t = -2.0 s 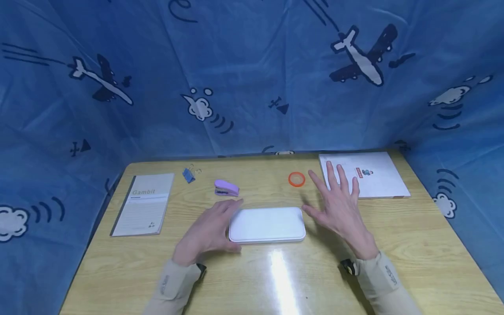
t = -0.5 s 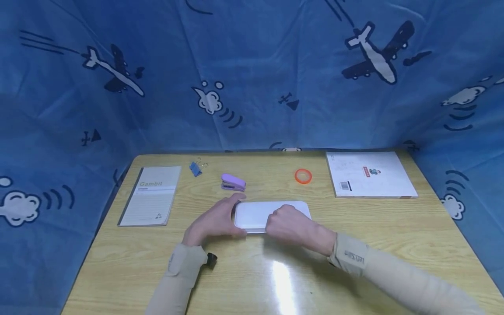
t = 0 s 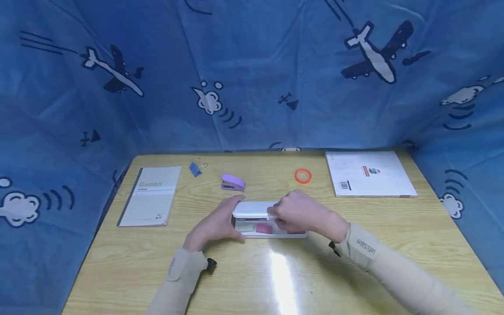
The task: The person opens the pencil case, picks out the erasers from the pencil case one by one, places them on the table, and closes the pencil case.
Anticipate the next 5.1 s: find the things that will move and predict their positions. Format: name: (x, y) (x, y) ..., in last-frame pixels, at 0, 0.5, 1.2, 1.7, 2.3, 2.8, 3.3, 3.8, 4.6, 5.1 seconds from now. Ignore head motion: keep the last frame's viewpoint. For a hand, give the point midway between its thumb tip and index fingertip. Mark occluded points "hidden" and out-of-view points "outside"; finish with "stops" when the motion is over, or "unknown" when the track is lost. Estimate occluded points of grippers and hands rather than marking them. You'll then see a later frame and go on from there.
white eraser: hidden (249, 211) (249, 211) (249, 211) hidden hidden (302, 199) (335, 209) (338, 208) (340, 209)
right hand: (280, 214) (273, 193) (277, 177) (262, 195) (253, 207) (262, 204) (307, 200) (336, 206) (326, 203) (276, 208)

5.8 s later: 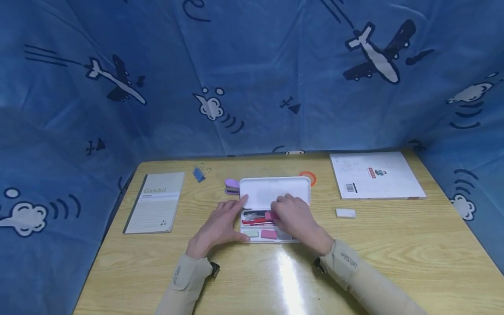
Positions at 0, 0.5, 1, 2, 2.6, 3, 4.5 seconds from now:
dark pink eraser: (271, 215) (298, 205) (360, 207) hidden (377, 215) stops
light pink eraser: (291, 219) (291, 219) (291, 219) (291, 219) (291, 219) (290, 218) (349, 231)
right hand: (275, 213) (299, 208) (358, 206) (357, 207) (296, 218) (292, 217) (346, 227)

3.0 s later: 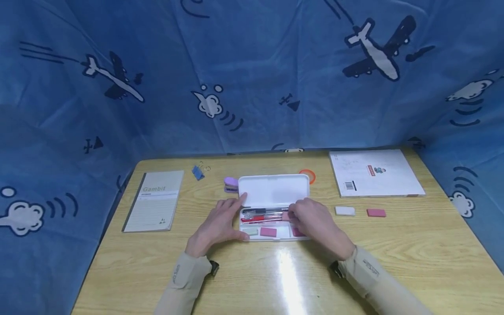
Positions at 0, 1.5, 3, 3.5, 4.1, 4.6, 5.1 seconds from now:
light pink eraser: (289, 216) (348, 228) stops
pale green eraser: (250, 231) (250, 231) (251, 231) (250, 229) (281, 219) (364, 221) (383, 229)
right hand: (291, 216) (346, 225) (258, 227) (253, 226) (282, 219) (356, 222) (376, 229)

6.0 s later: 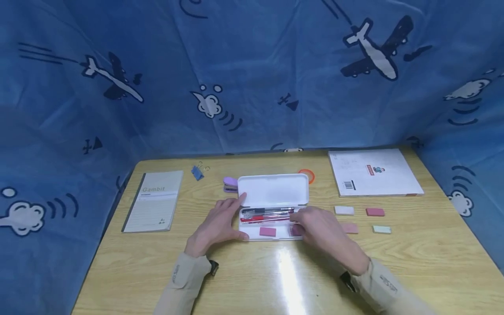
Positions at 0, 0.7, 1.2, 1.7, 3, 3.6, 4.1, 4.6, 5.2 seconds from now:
dark pink eraser: (268, 232) (265, 231) (265, 232) (266, 232) (354, 245) stops
right hand: (295, 223) (270, 227) (270, 224) (271, 227) (350, 241) (342, 232) (301, 227) (299, 229) (297, 229)

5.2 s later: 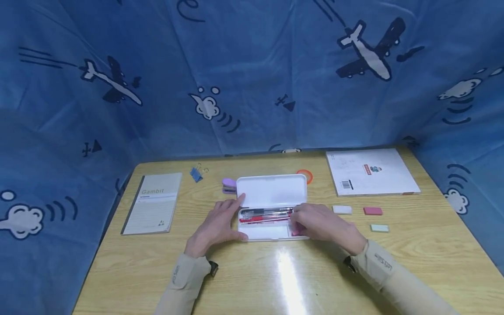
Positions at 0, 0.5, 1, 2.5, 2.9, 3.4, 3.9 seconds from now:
dark pink eraser: (298, 230) (343, 227) (386, 246) stops
left hand: (247, 212) (247, 212) (247, 212) (247, 212) (246, 212) (245, 215) (232, 204)
right hand: (295, 229) (339, 226) (377, 242) (326, 195) (299, 179) (303, 183) (306, 208)

